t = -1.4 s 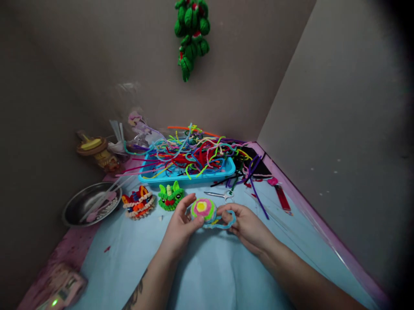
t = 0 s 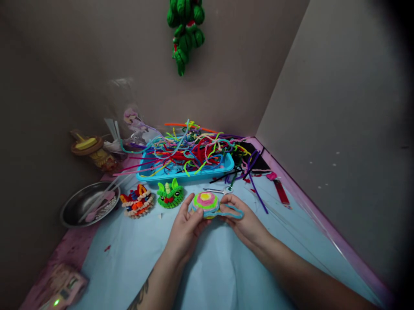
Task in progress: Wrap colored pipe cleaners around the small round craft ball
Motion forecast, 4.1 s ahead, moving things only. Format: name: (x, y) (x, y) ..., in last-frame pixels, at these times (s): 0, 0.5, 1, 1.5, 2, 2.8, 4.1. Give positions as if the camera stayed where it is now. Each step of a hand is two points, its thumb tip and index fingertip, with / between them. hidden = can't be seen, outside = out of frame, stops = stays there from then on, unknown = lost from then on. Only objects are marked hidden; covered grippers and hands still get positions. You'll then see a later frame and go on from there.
left hand: (204, 208)/(194, 194) (201, 206)/(191, 193) (194, 203)/(191, 195) (210, 216)/(201, 197) (204, 224)/(212, 205) (210, 226)/(220, 213) (208, 213)/(201, 202)
right hand: (221, 205)/(225, 205) (219, 210)/(223, 208) (219, 213)/(220, 215) (214, 217)/(221, 221) (221, 228)/(216, 221) (230, 234)/(224, 230) (216, 216)/(211, 220)

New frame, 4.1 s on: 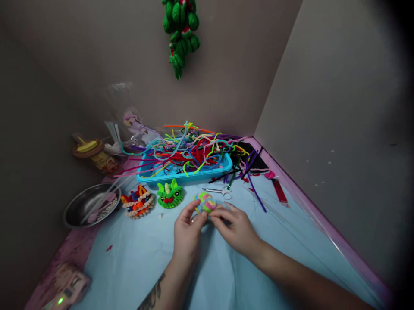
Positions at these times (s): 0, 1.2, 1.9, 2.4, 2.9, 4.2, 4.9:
striped pipe cleaner ball with light blue tail: (206, 204) (206, 204) (214, 210) (201, 202) (198, 202) (204, 203) (205, 206)
left hand: (207, 212)/(199, 202) (211, 211)/(199, 198) (219, 223)/(221, 210) (199, 208)/(191, 194) (194, 206)/(187, 196) (202, 208)/(194, 197) (204, 210)/(196, 201)
right hand: (214, 215)/(210, 219) (214, 219)/(211, 226) (225, 213)/(225, 216) (225, 217)/(223, 222) (218, 212)/(220, 208) (217, 206)/(218, 205) (215, 207)/(218, 205)

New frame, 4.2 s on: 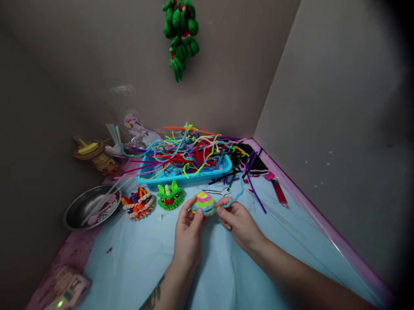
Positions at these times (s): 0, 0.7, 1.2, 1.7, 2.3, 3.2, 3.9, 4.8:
right hand: (217, 207)/(219, 207) (215, 208)/(218, 206) (214, 212)/(218, 216) (229, 198)/(229, 192) (231, 199)/(222, 197) (225, 201)/(225, 201) (220, 202)/(222, 204) (216, 209)/(218, 207)

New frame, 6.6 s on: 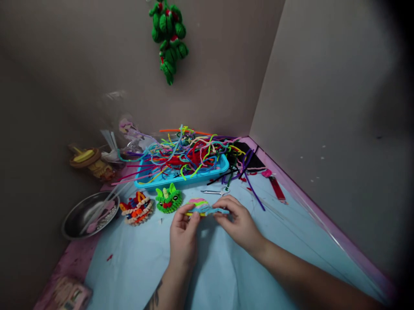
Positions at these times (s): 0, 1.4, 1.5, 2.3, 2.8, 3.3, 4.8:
right hand: (217, 214)/(213, 210) (217, 206)/(218, 206) (216, 207)/(217, 206) (214, 211)/(216, 207) (223, 199)/(227, 204) (213, 216)/(215, 208) (211, 217)/(212, 216)

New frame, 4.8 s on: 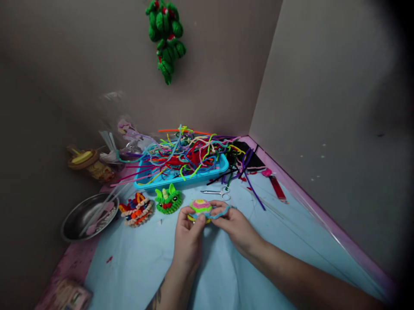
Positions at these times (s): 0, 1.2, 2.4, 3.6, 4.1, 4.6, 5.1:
striped pipe cleaner ball with light blue tail: (201, 210) (201, 209) (201, 209) (203, 206) (210, 221) stops
left hand: (203, 214)/(194, 212) (202, 215)/(193, 211) (204, 216)/(195, 215) (211, 225)/(215, 222) (202, 218)/(196, 200) (215, 229)/(207, 210) (209, 223)/(203, 205)
right hand: (210, 218)/(212, 217) (212, 213)/(212, 213) (214, 207)/(214, 214) (217, 208)/(216, 204) (223, 214)/(219, 202) (219, 218)/(217, 207) (215, 213)/(216, 208)

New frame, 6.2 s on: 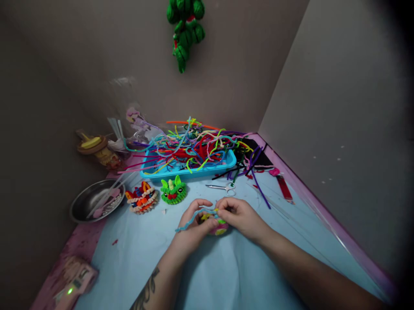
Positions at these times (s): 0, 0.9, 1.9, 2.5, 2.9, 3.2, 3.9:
striped pipe cleaner ball with light blue tail: (215, 222) (218, 225) (219, 216) (220, 219) (213, 204) (210, 205) (211, 205)
left hand: (219, 221)/(210, 207) (210, 212)/(210, 219) (207, 205)/(208, 213) (209, 207)/(207, 211) (217, 211)/(202, 191) (216, 211)/(204, 190) (214, 209)/(205, 194)
right hand: (217, 212)/(222, 216) (216, 216)/(210, 217) (221, 205)/(218, 202) (221, 204)/(223, 210) (228, 200)/(228, 199) (221, 211)/(223, 213) (219, 207)/(224, 212)

